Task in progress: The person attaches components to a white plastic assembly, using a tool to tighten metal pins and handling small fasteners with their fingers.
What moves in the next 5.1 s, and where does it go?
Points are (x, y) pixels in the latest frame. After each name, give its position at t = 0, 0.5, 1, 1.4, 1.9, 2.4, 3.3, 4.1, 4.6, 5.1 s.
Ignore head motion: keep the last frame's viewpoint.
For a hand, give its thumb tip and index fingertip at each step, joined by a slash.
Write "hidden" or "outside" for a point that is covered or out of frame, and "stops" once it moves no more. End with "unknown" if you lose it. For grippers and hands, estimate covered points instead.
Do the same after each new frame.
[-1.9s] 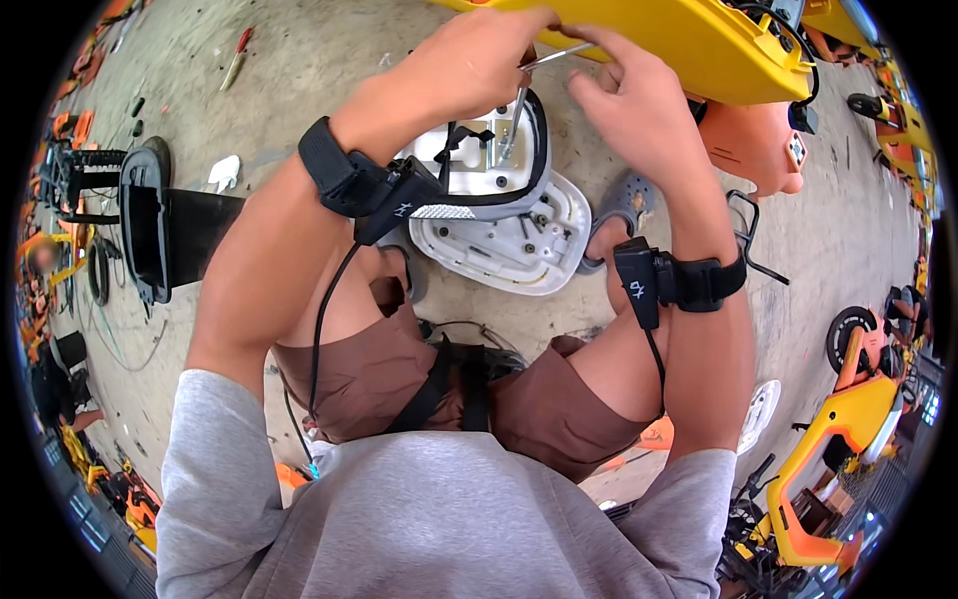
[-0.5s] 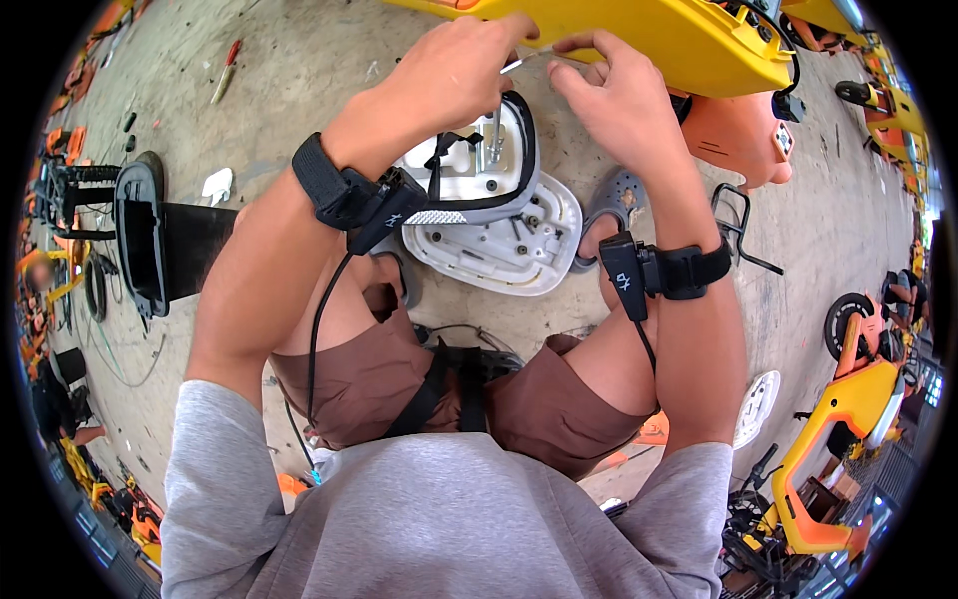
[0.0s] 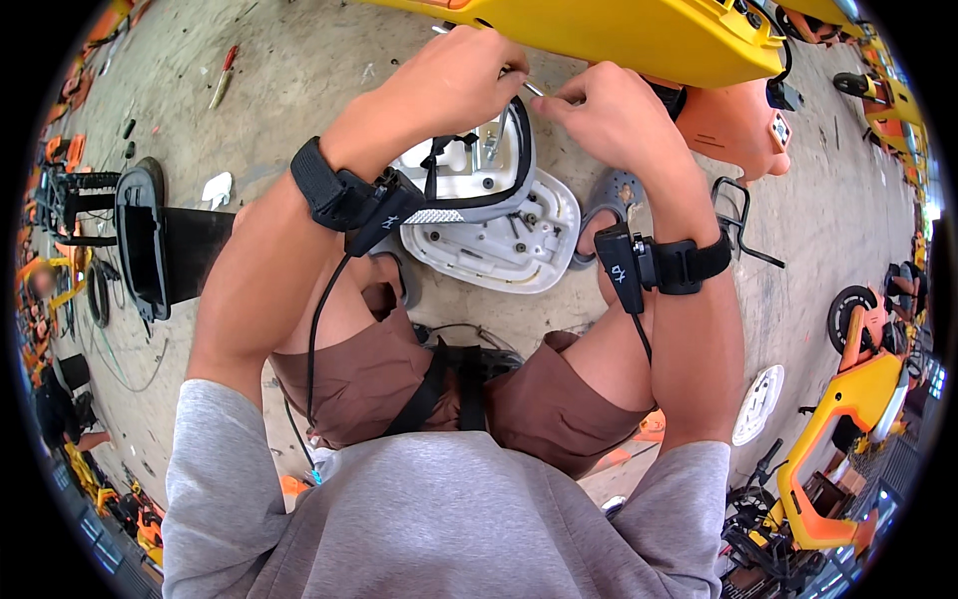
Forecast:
left hand: (517, 84)/(509, 74) (509, 84)/(522, 59) (519, 75)/(514, 68) (511, 76)/(516, 60) (515, 86)/(513, 76) (502, 87)/(519, 79) (516, 89)/(528, 65) (525, 80)/(495, 75) (489, 85)/(504, 55) (474, 88)/(509, 61)
right hand: (542, 109)/(560, 116) (542, 80)/(557, 65) (535, 101)/(561, 107) (557, 73)/(556, 52) (543, 105)/(569, 113) (549, 83)/(565, 74) (542, 83)/(552, 69) (529, 107)/(538, 104) (524, 97)/(524, 66) (526, 80)/(540, 66)

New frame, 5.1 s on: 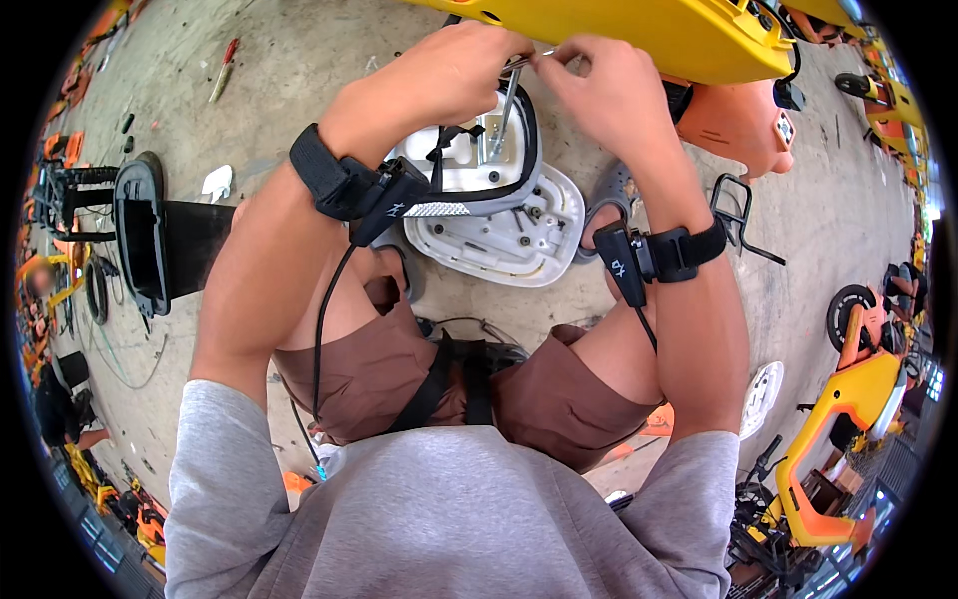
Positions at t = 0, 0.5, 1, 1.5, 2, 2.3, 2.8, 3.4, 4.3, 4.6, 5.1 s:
metal T-handle socket wrench: (516, 66) (525, 75) (519, 87) (535, 67) (535, 74) (513, 63) (510, 69) (526, 71) (535, 92) stops
left hand: (487, 80)/(523, 54) (495, 55)/(527, 39) (535, 64)/(508, 29) (515, 75)/(548, 49) (529, 74)/(546, 54) (509, 64)/(499, 68) (509, 56)/(480, 62) (554, 69)/(515, 76) (547, 81)/(506, 29) (549, 85)/(506, 21) (519, 117)/(582, 71)
right hand: (541, 73)/(553, 60) (548, 85)/(576, 86) (500, 109)/(535, 121) (585, 76)/(590, 58) (567, 75)/(590, 67) (540, 66)/(575, 69) (516, 86)/(549, 104) (559, 88)/(570, 87) (550, 111)/(572, 122) (577, 78)/(587, 87) (580, 90)/(561, 56)

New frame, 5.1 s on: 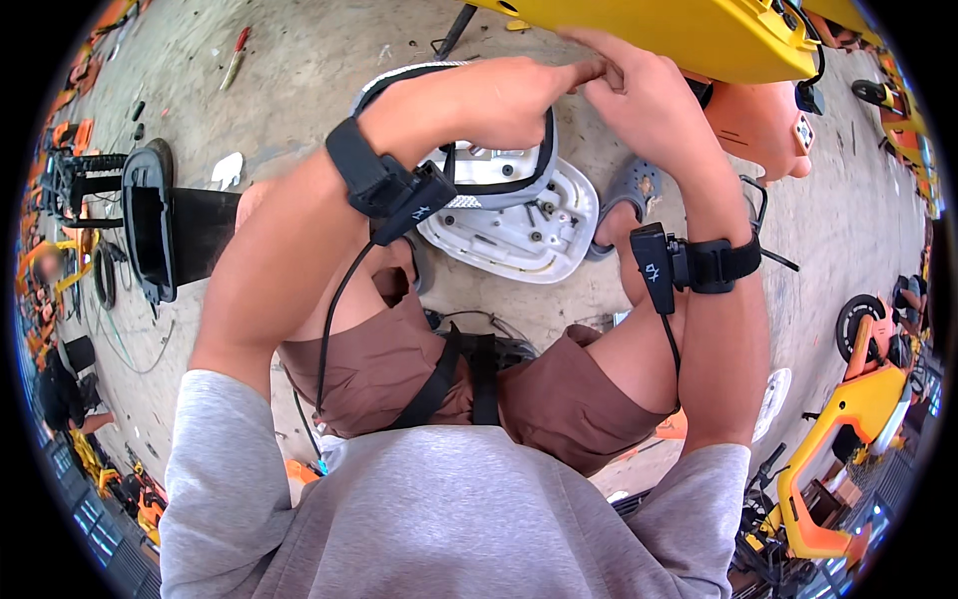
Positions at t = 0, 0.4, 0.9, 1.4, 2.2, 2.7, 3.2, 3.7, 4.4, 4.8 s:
metal T-handle socket wrench: (551, 87) (546, 76) (542, 72) (552, 79) (516, 140) (532, 72) (547, 88) (526, 82) (549, 123) (552, 128)
left hand: (531, 108)/(596, 63) (547, 86)/(567, 48) (552, 84)/(557, 66) (550, 87)/(535, 75) (509, 148)/(499, 127) (516, 41)/(504, 7) (500, 206)/(493, 177) (462, 209)/(468, 194) (475, 230)/(476, 227) (475, 238)/(471, 219)
right hand: (594, 82)/(575, 47) (575, 75)/(594, 45) (570, 69)/(601, 59) (565, 99)/(625, 105) (512, 181)/(546, 165) (536, 88)/(541, 82) (534, 96)/(541, 101) (530, 98)/(524, 100) (546, 132)/(541, 136) (545, 126)/(536, 156)

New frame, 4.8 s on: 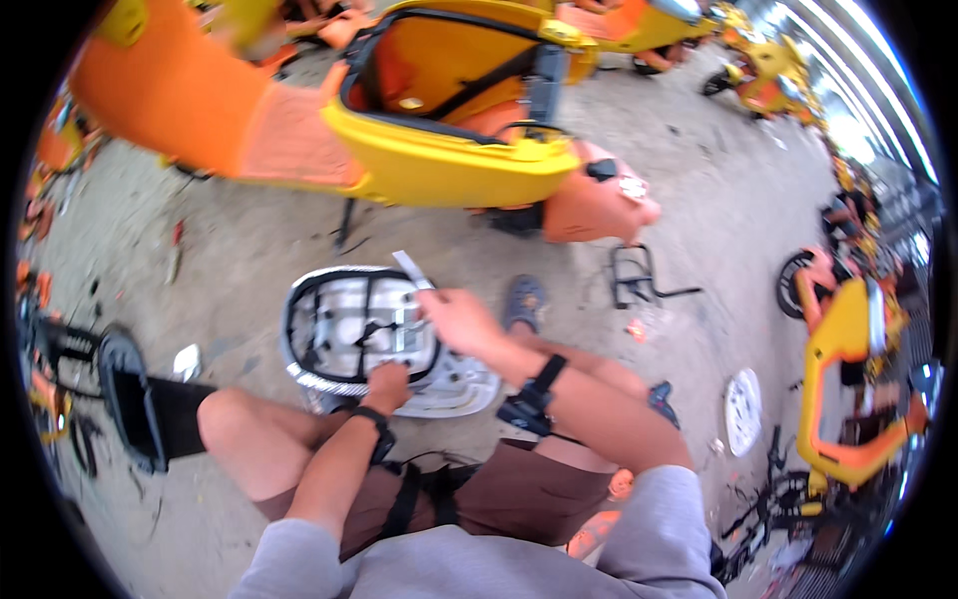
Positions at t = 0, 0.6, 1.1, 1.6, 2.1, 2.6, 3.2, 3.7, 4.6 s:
metal T-handle socket wrench: (428, 294) (416, 324) (416, 315) (415, 315) (418, 314) (401, 310) (392, 329) (382, 332) (392, 326)
left hand: (410, 393)/(402, 378) (405, 394)/(400, 379) (399, 375)/(399, 352) (443, 387)/(410, 318) (439, 375)/(411, 321) (408, 364)/(390, 341) (393, 357)/(394, 320) (377, 352)/(381, 334) (393, 353)/(393, 315)
right hand: (420, 295)/(424, 318) (405, 305)/(402, 334) (412, 297)/(427, 265) (404, 300)/(405, 287) (429, 326)/(403, 306) (414, 331)/(398, 297) (410, 338)/(415, 315) (395, 343)/(405, 316) (400, 341)/(424, 318)

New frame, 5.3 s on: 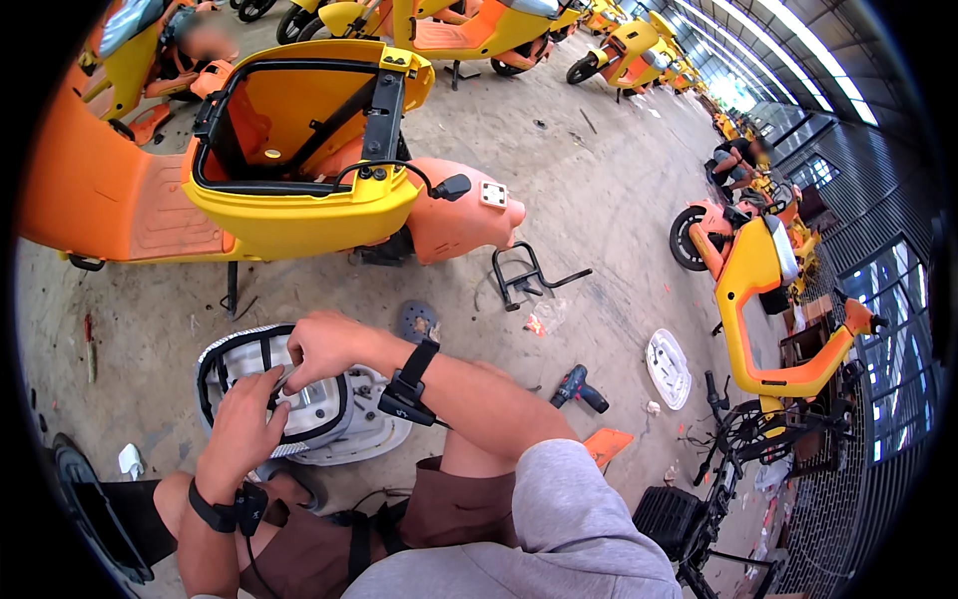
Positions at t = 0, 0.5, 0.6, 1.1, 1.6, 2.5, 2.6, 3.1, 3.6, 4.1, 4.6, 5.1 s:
metal T-handle socket wrench: (280, 385) (277, 365) (276, 362) (273, 353) (284, 365) (292, 368) (296, 366) (288, 366) (291, 364) (293, 361) (288, 357) (311, 371)
left hand: (284, 411)/(277, 370) (269, 396)/(266, 359) (269, 396)/(266, 359) (255, 383)/(249, 353) (277, 385)/(266, 341) (323, 400)/(271, 343) (324, 395)/(270, 340) (317, 390)/(265, 340) (321, 386)/(270, 334) (313, 386)/(274, 329) (301, 378)/(275, 321) (321, 394)/(292, 327)
right hand: (293, 392)/(310, 366) (283, 371)/(318, 374) (282, 366)/(314, 379) (280, 355)/(309, 378) (285, 361)/(313, 386) (289, 369)/(304, 385) (290, 366)/(302, 385) (284, 368)/(299, 384) (290, 363)/(305, 379) (305, 336)/(310, 320) (295, 386)/(282, 374) (354, 579)/(318, 591)

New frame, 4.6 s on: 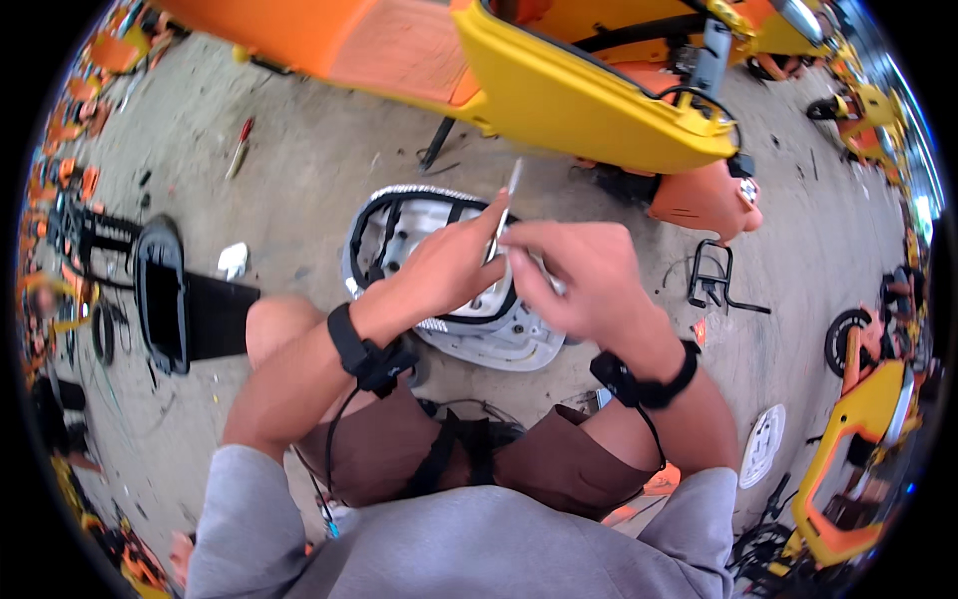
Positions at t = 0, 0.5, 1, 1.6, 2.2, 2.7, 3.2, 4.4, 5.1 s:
metal T-handle socket wrench: (497, 237) (521, 264) (509, 257) (505, 271) (507, 274) (499, 267) (490, 264) (498, 258) (497, 272)
left hand: (501, 265)/(500, 195) (518, 292)/(524, 209) (510, 296)/(516, 213) (500, 309)/(501, 240) (503, 313)/(486, 271) (494, 306)/(484, 274) (467, 281)/(495, 258) (479, 238)/(480, 195) (512, 255)/(490, 236)
right hand: (519, 274)/(511, 254) (488, 531)/(445, 538) (481, 511)/(468, 513) (460, 507)/(421, 524) (478, 485)/(454, 477) (518, 275)/(514, 245) (507, 271)/(529, 253) (502, 269)/(518, 290) (482, 299)/(502, 296)

